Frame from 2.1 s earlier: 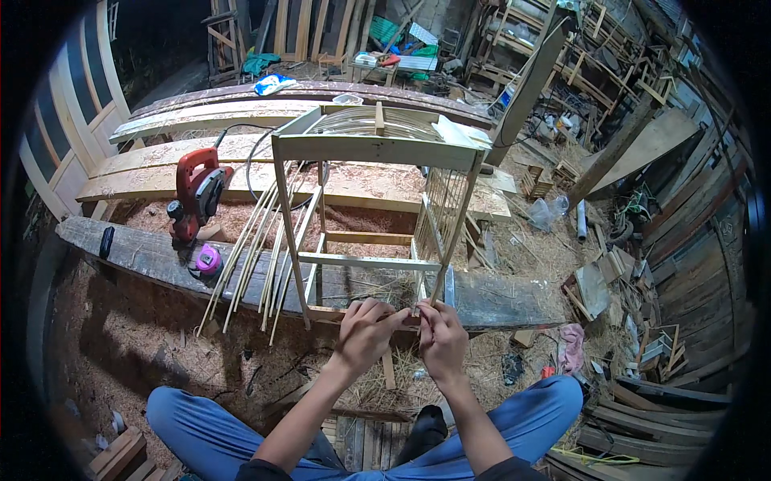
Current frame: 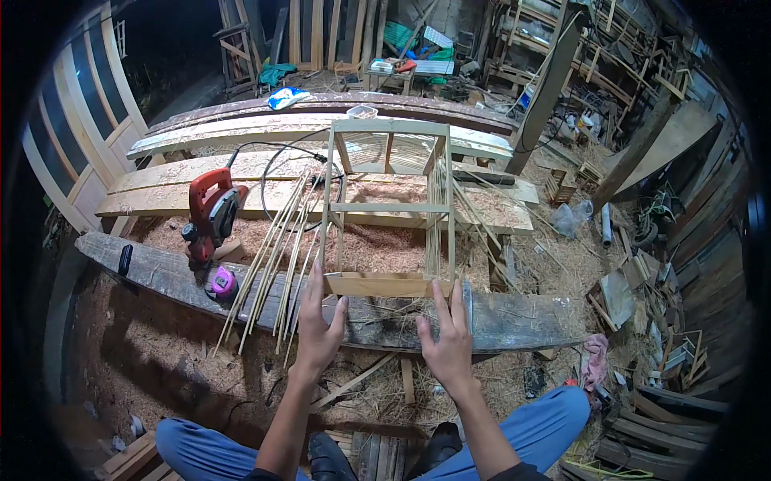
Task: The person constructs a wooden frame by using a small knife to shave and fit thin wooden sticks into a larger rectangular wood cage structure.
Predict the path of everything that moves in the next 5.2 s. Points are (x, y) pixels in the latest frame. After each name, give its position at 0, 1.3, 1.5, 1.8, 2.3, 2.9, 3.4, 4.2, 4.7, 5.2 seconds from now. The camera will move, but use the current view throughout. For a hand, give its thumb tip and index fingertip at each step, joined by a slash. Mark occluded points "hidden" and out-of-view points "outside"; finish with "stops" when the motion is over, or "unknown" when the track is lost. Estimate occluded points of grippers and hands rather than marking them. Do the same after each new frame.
left hand: (343, 302)/(316, 260) (288, 356)/(278, 341) (298, 358)/(290, 341) (300, 355)/(292, 342) (253, 339)/(248, 330) (254, 343)/(250, 331) (265, 337)/(259, 324) (271, 334)/(264, 318) (271, 329)/(266, 318) (270, 327)/(266, 322)
right hand: (420, 318)/(436, 281) (358, 385)/(342, 362) (352, 390)/(336, 366) (346, 396)/(331, 373) (293, 361)/(287, 337) (294, 361)/(287, 338) stops

